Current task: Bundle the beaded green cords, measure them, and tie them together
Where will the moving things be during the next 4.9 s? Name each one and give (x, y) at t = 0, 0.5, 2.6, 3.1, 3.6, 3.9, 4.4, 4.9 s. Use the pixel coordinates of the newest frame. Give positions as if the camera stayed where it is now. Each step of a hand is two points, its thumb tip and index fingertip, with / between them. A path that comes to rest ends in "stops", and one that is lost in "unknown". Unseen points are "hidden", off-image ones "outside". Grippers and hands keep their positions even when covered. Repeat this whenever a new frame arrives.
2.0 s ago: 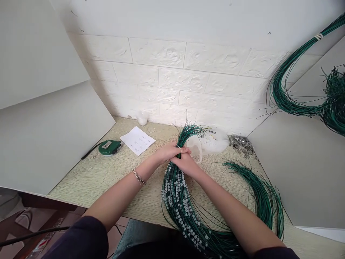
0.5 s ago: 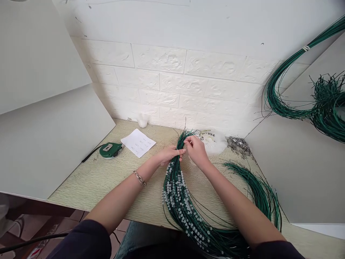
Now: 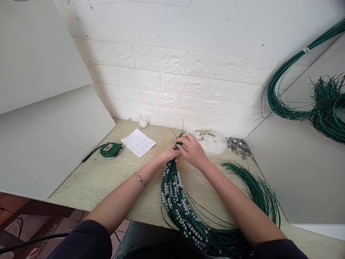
bundle of green cords with white beads: (197, 232) (196, 232) (192, 212) (193, 220) (188, 220) (190, 219) (191, 220) (190, 223)
white rubber band: (176, 148) hidden (180, 141) (169, 150) (166, 148) (165, 147) (163, 149) (157, 151)
left hand: (183, 155)/(178, 155) (187, 157)/(182, 158) (178, 136)/(180, 144) (179, 138)/(171, 132) (185, 147)/(179, 149) (169, 141)/(165, 145) (164, 150)/(167, 150) (157, 153)/(151, 149)
right hand: (180, 145)/(176, 144) (180, 153)/(179, 153) (185, 132)/(177, 141) (172, 141)/(169, 142) (164, 145)/(166, 147) (161, 148)/(160, 148) (162, 152)/(159, 151) (159, 154)/(155, 154)

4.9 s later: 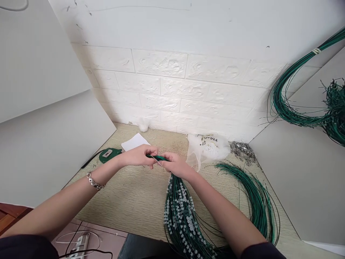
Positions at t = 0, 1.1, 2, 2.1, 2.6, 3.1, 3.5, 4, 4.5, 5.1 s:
bundle of green cords with white beads: (191, 241) (189, 244) (192, 243) (193, 244) (191, 246) (191, 248) (194, 247) (194, 247) (189, 241) (191, 235)
white rubber band: (157, 159) (159, 162) (162, 168) (162, 168) (166, 170) (167, 165) (172, 165) (175, 164) (180, 163) (191, 160)
left hand: (157, 162)/(150, 157) (150, 169)/(140, 168) (149, 173)/(145, 176) (150, 173)/(144, 174) (157, 176)/(147, 179) (157, 154)/(148, 160) (167, 156)/(163, 162) (180, 148)/(181, 154) (193, 163)/(193, 161) (204, 166)/(197, 168)
right hand: (159, 162)/(155, 162) (162, 157)/(162, 158) (169, 155)/(168, 159) (168, 157)/(168, 159) (173, 151)/(172, 158) (168, 154)/(170, 157) (170, 154)/(173, 158) (171, 153)/(175, 156) (196, 136)/(197, 143) (201, 149)/(193, 151)

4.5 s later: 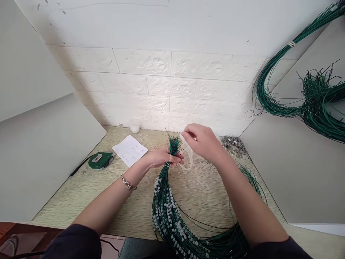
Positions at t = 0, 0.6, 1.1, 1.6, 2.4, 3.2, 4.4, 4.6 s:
bundle of green cords with white beads: (181, 239) (182, 232) (164, 232) (154, 227) (150, 227) (155, 222) (161, 226) (163, 227)
white rubber band: (169, 163) (181, 159) (179, 164) (181, 165) (179, 168) (179, 165) (180, 160) (177, 163)
left hand: (183, 162)/(183, 160) (194, 164)/(187, 165) (191, 170)/(183, 170) (191, 175)/(184, 172) (188, 179)/(181, 171) (192, 169)/(188, 167) (185, 145)/(189, 147) (183, 143)/(187, 145)
right hand: (183, 135)/(184, 142) (191, 147)/(183, 150) (188, 157)/(181, 161) (190, 164)/(194, 165) (184, 164)/(183, 168) (194, 158)/(201, 160) (187, 174)/(187, 176) (182, 183)/(180, 179)

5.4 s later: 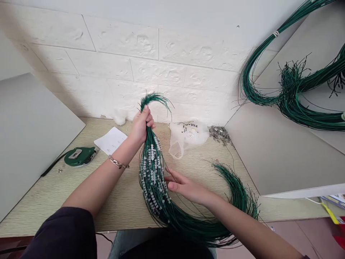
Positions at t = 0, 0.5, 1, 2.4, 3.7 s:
bundle of green cords with white beads: (167, 210) (160, 197) (158, 194) (184, 185) (188, 202)
single green cord: hidden hidden (257, 240) (262, 230) (225, 235)
left hand: (150, 105)/(149, 115) (108, 89)/(120, 102) (107, 88)/(116, 100) (128, 95)/(126, 104) outside/(189, 249)
right hand: (168, 183)/(164, 167) (158, 224)/(164, 191) (164, 203)/(167, 195) (223, 206)/(223, 206) unknown

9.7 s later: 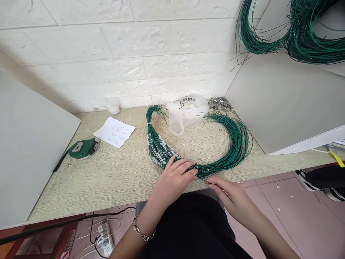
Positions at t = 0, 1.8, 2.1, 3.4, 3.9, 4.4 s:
bundle of green cords with white beads: (186, 168) (186, 168) (186, 168) (186, 168) (198, 163) (197, 149)
single green cord: (208, 182) hidden (334, 107) hidden hidden hidden
left hand: (194, 177)/(198, 171) (217, 174)/(212, 155) (217, 174)/(212, 156) (178, 165)/(187, 157) (181, 183)/(194, 181) (218, 199)/(219, 200)

